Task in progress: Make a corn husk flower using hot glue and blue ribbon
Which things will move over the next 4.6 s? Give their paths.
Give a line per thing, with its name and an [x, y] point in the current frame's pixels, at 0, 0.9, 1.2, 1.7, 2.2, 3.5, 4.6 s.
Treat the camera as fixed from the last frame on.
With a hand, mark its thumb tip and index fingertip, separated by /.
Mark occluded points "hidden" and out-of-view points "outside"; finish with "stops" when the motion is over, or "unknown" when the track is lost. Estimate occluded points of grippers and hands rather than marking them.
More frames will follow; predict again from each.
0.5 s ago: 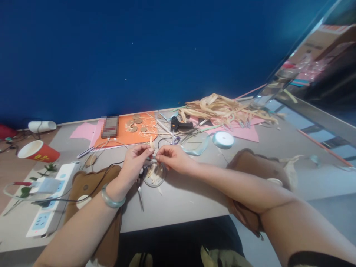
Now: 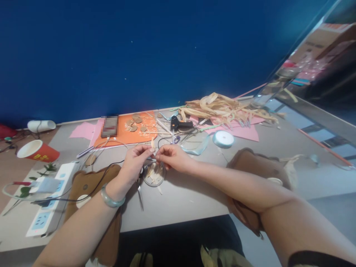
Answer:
small corn husk piece: [152, 144] [147, 141] [148, 141] [148, 140] [147, 141] [147, 136] [160, 147]
black hot glue gun: [181, 124] [181, 124] [181, 124] [181, 124] [177, 124] [176, 112] [170, 131]
light blue ribbon: [192, 152] [164, 155] stops
left hand: [155, 149]/[154, 151] [152, 147]/[148, 147] [152, 147]/[148, 146] [151, 145]/[148, 147] [151, 146]/[148, 147] [148, 145]/[147, 144] [157, 153]/[158, 154]
right hand: [155, 157]/[158, 159] [173, 154]/[172, 157] [170, 153]/[170, 155] [177, 133]/[178, 131] [185, 127]/[182, 123] [178, 120]/[181, 103] [160, 145]/[166, 142]

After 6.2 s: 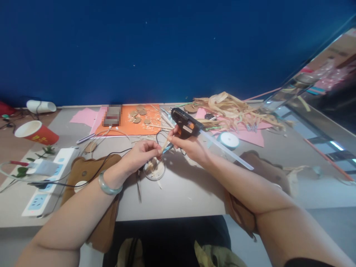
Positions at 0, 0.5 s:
small corn husk piece: [165, 145] [153, 134]
left hand: [163, 151]/[161, 153] [156, 140]/[153, 142]

